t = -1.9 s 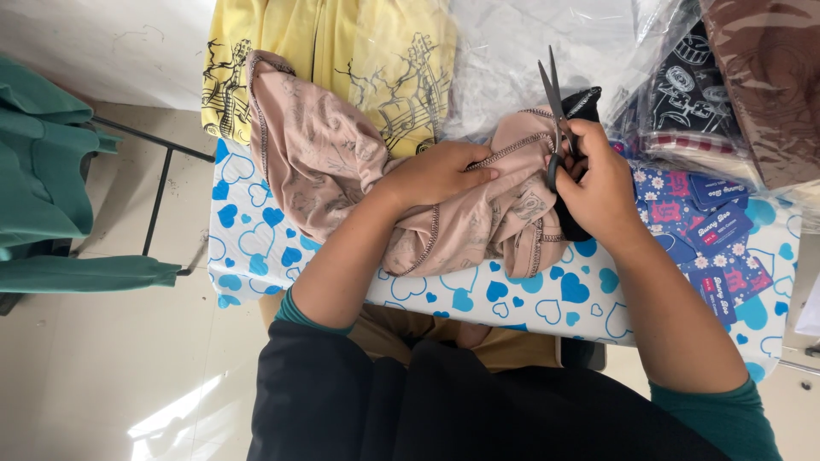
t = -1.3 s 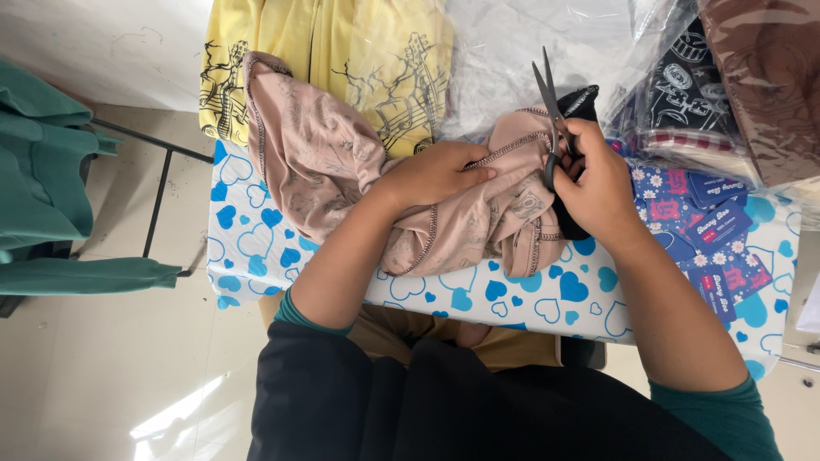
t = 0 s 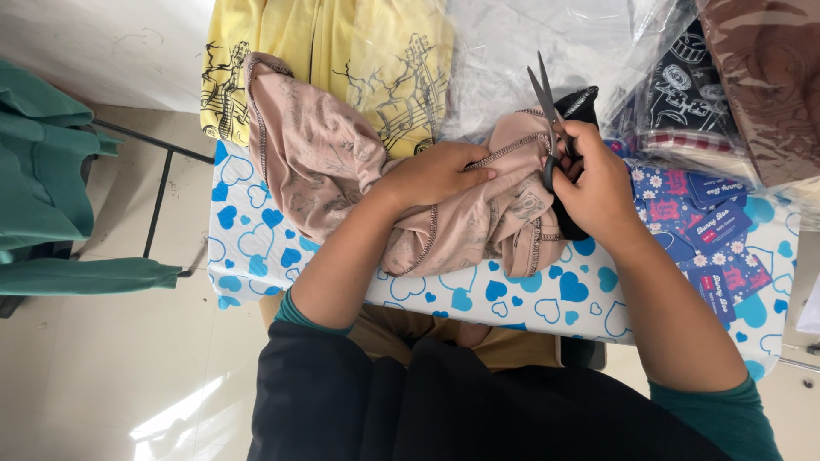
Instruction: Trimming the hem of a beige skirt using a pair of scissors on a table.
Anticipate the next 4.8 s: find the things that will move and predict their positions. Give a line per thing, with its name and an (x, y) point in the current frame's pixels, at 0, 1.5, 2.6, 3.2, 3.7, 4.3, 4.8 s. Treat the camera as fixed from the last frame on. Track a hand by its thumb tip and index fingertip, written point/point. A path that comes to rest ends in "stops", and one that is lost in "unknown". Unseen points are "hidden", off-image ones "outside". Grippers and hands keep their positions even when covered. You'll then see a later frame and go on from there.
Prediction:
black-handled metal scissors: (555, 131) (531, 136) (526, 135) (526, 135) (538, 127) (550, 162) (667, 128)
beige skirt with black waistband: (425, 199) (426, 198) (429, 189) (430, 189) (430, 189) (427, 196) (456, 187)
left hand: (497, 176)/(489, 175) (493, 173)/(489, 173) (492, 137)/(488, 144) (495, 135)/(479, 150) (495, 133)/(505, 128) (520, 196)/(524, 187) (485, 170)/(467, 176)
right hand: (548, 162)/(564, 131) (553, 169)/(553, 131) (553, 165)/(545, 128) (553, 165)/(546, 127) (561, 161)/(559, 119) (525, 183)/(549, 147) (639, 130)/(665, 115)

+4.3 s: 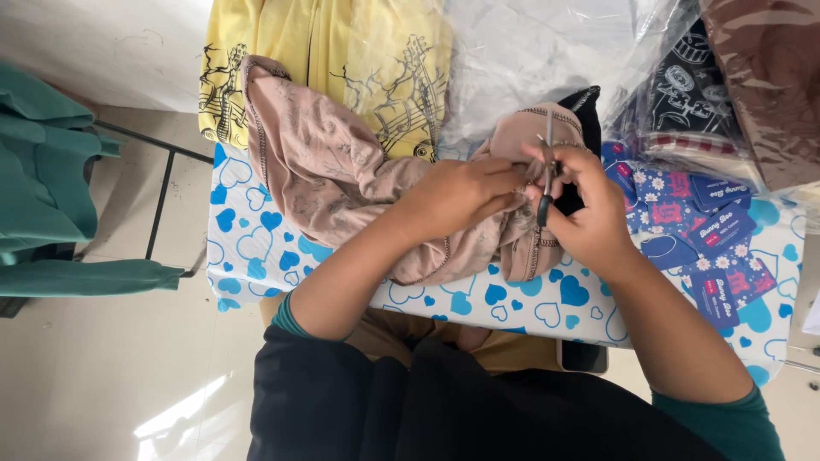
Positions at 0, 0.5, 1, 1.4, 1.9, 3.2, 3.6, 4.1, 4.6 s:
black-handled metal scissors: (548, 164) (667, 130) (537, 155) (520, 154) (524, 139) stops
beige skirt with black waistband: (425, 199) (454, 190) (436, 177) stops
left hand: (518, 198)/(523, 189) (483, 172)/(464, 178) (459, 106)/(473, 114) (462, 123)/(467, 117) (453, 113)/(463, 116) (464, 130)/(470, 121) stops
right hand: (524, 185)/(548, 149) (639, 132)/(665, 117) (526, 193)/(541, 157) (531, 195)/(532, 156) (540, 182)/(541, 146) (539, 182)/(536, 147) stops

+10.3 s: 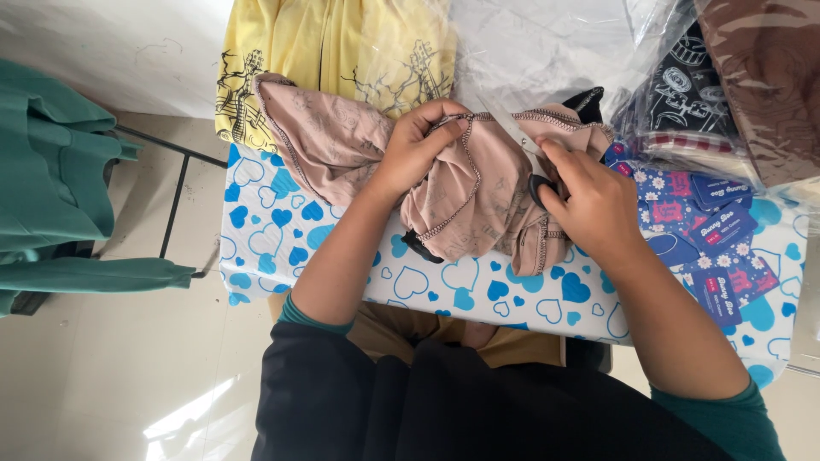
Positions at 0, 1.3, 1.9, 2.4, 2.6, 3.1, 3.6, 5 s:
black-handled metal scissors: (524, 142) (521, 146) (523, 145) (523, 143) (523, 143) (514, 149) stops

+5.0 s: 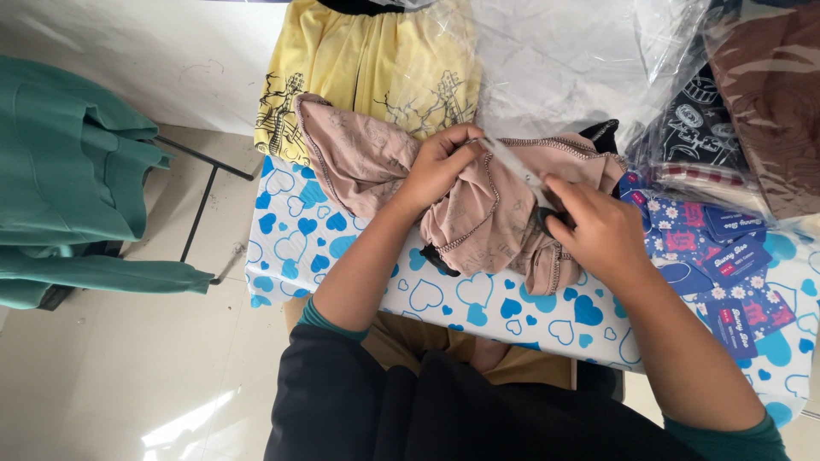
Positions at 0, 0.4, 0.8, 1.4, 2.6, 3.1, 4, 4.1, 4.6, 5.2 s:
black-handled metal scissors: (530, 179) (531, 176) (532, 177) (535, 174) (532, 175) (532, 175) (531, 175) (531, 175) (557, 215) (531, 177)
right hand: (551, 212)/(547, 180) (552, 210)/(549, 177) (551, 210)/(550, 179) (555, 206)/(552, 176) (551, 211)/(547, 178) (550, 211)/(547, 178) (551, 214)/(547, 179) (551, 212)/(548, 179) (550, 220)/(563, 194) (552, 216)/(549, 179)

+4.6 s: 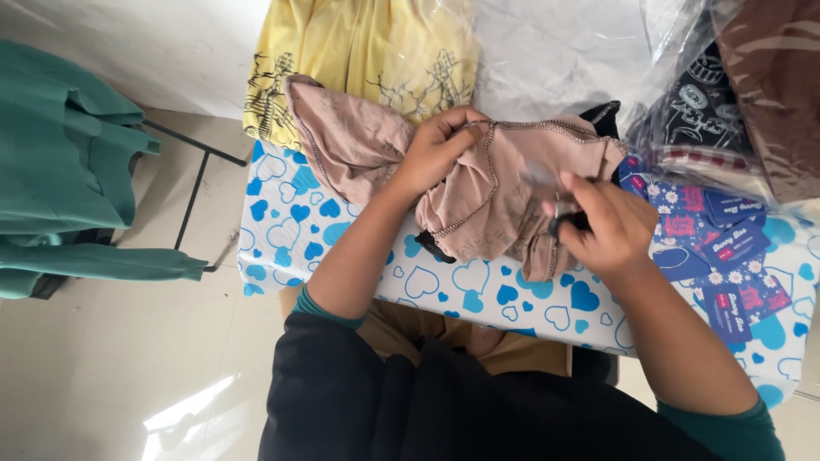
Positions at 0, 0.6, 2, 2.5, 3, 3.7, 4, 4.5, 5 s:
black-handled metal scissors: (556, 200) (530, 161) (509, 185) (519, 186) (518, 180) (518, 176) (519, 177) (521, 179) (544, 166)
left hand: (482, 126)/(493, 125) (483, 127)/(493, 122) (481, 132)/(483, 124) (479, 122)/(479, 117) (480, 121)/(479, 117) (473, 121)/(474, 119) (478, 126)/(477, 121) stops
right hand: (549, 205)/(562, 178) (551, 201)/(548, 162) (519, 229)/(519, 197) (525, 218)/(530, 190) (528, 219)/(530, 185) (531, 217)/(533, 182) (531, 215)/(532, 180) (512, 218)/(520, 183) (524, 196)/(543, 163)

